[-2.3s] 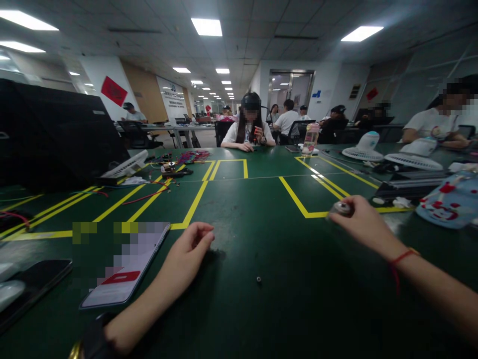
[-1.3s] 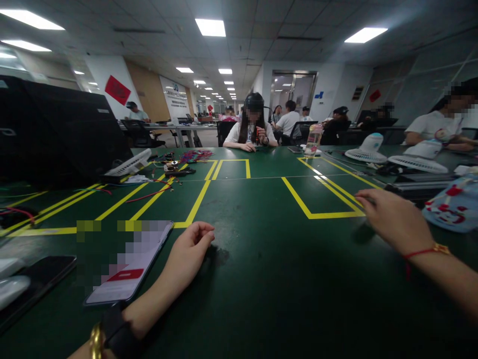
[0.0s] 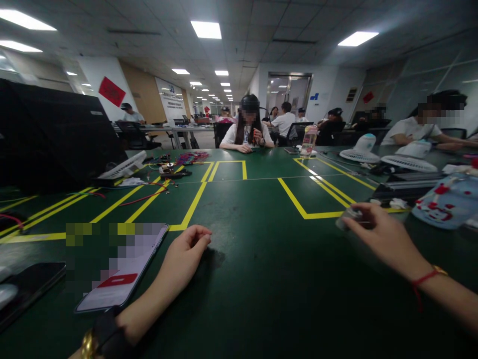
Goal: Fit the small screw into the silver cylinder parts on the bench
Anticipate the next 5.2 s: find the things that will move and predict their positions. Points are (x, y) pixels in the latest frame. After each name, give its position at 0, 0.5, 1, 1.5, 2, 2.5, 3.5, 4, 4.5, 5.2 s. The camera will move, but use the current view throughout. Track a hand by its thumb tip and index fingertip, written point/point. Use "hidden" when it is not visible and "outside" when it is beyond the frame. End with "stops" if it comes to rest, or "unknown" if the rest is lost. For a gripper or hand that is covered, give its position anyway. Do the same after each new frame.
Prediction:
silver metal cylinder: (348, 218) (261, 264) (268, 262) (336, 215) (354, 215) (369, 216) (369, 216) (369, 216) (337, 216) (263, 267)
small dark screw: hidden (262, 261) (255, 251) (258, 278) (258, 278) hidden hidden hidden hidden (263, 264)
left hand: (211, 236)/(212, 236) (229, 250)/(232, 243) (254, 258)/(259, 257) (233, 311)/(246, 306) unknown
right hand: (346, 221)/(349, 210) (264, 289)/(262, 249) (274, 280)/(266, 259) (328, 220)/(335, 209) (343, 213)/(357, 196) (279, 256)/(273, 261) (377, 201)/(375, 198) (374, 206)/(370, 196) (337, 219)/(337, 204) (265, 290)/(260, 257)

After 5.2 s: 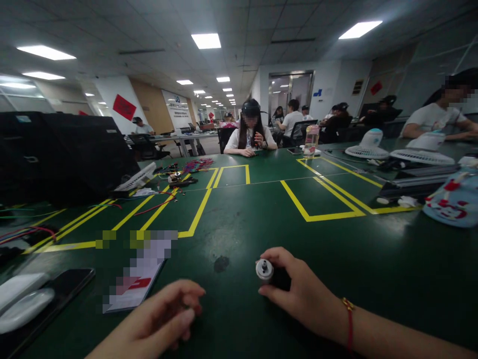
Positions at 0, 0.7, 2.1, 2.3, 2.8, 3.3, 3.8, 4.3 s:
silver metal cylinder: (264, 270) (264, 275) (371, 211) (371, 216) (371, 216) (371, 216) (371, 216) hidden
small dark screw: (264, 267) hidden (262, 286) (262, 286) hidden hidden hidden hidden
left hand: (195, 305)/(206, 291) (272, 276)/(273, 267) (235, 250)/(240, 252) (231, 250)/(236, 251) (231, 251)/(234, 253) (232, 252)/(236, 256) stops
right hand: (265, 293)/(260, 261) (270, 302)/(263, 276) (361, 216)/(369, 208) (357, 214)/(375, 200) (307, 228)/(301, 228) (370, 203)/(370, 206) (374, 204)/(377, 206) unknown

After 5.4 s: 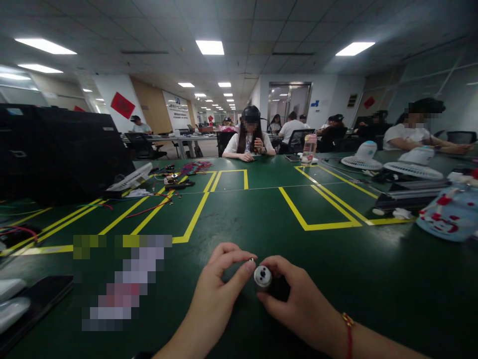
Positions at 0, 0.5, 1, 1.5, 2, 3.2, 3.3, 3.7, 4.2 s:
silver metal cylinder: (262, 277) (286, 257) (334, 240) (374, 226) (374, 226) (373, 225) (372, 226) (272, 266) (261, 277)
small dark screw: (253, 260) (257, 288) (257, 288) hidden hidden hidden hidden hidden hidden
left hand: (253, 264)/(259, 262) (240, 274)/(247, 259) (221, 253)/(225, 253) (222, 255)/(226, 256) (222, 257)/(226, 257) (223, 257)/(227, 258) (223, 257)/(227, 258) (225, 259)/(229, 260) (258, 272)/(266, 270)
right hand: (265, 296)/(260, 274) (289, 258)/(286, 239) unknown

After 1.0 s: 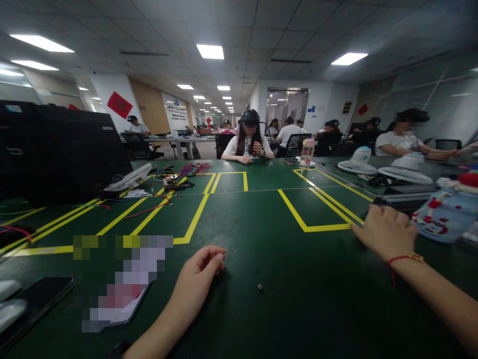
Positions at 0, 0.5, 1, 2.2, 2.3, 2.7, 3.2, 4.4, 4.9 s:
silver metal cylinder: (333, 241) (370, 228) (370, 228) (370, 227) (368, 227) (276, 264) (264, 276) hidden (373, 232)
left hand: (224, 253)/(227, 253) (225, 255)/(228, 256) (225, 256)/(228, 257) (226, 257)/(229, 258) (227, 257)/(230, 258) (228, 259)/(232, 260) (262, 270)/(269, 269) (219, 250)/(219, 248) (219, 252)/(221, 250)

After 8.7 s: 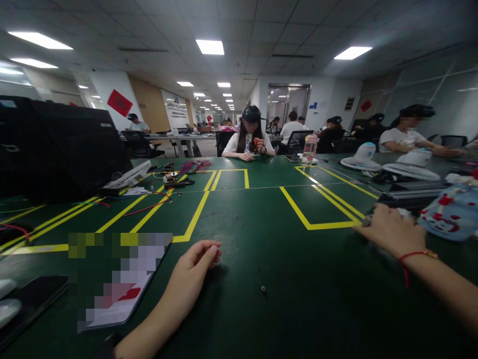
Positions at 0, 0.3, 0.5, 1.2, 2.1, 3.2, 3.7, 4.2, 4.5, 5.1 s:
silver metal cylinder: (366, 223) (366, 223) (366, 223) (366, 223) (370, 225) (270, 283) (281, 275) (372, 223) (374, 227) (374, 227)
left hand: (216, 246)/(220, 245) (219, 247)/(221, 243) (219, 249)/(221, 243) (219, 249)/(222, 244) (220, 250)/(223, 246) (267, 276)/(272, 276) (258, 285)/(263, 273) (222, 247)/(225, 246) (224, 248)/(227, 247) (225, 251)/(228, 251)
right hand: (351, 222)/(365, 212) (269, 292)/(260, 285) (301, 251)/(293, 250) (370, 213)/(374, 215) (371, 220)/(369, 211) (270, 301)/(262, 271) (283, 283)/(278, 264) (360, 218)/(373, 217) (285, 278)/(273, 253) (371, 211)/(375, 216)

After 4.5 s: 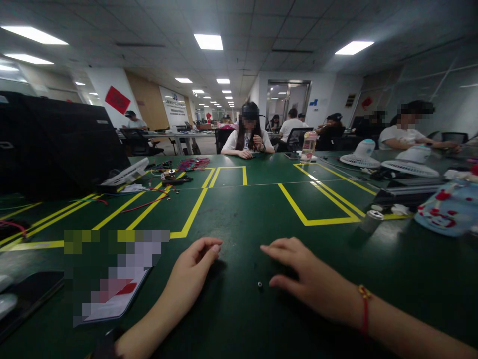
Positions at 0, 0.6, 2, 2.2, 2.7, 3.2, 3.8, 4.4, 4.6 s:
silver metal cylinder: (372, 221) (372, 221) (337, 216) (275, 259) (264, 277) (275, 271) (374, 214) (375, 219) hidden
left hand: (220, 243)/(223, 243) (220, 246)/(224, 246) (221, 246)/(225, 247) (222, 245)/(225, 248) (260, 270)/(270, 268) (258, 287)/(266, 277) (215, 241)/(217, 239) stops
right hand: (280, 272)/(269, 248) (369, 207)/(373, 212) (338, 215)/(334, 207) (284, 258)/(272, 236) (264, 298)/(258, 270) (277, 281)/(276, 266) (365, 215)/(378, 216) (285, 249)/(282, 251) (348, 205)/(348, 206)

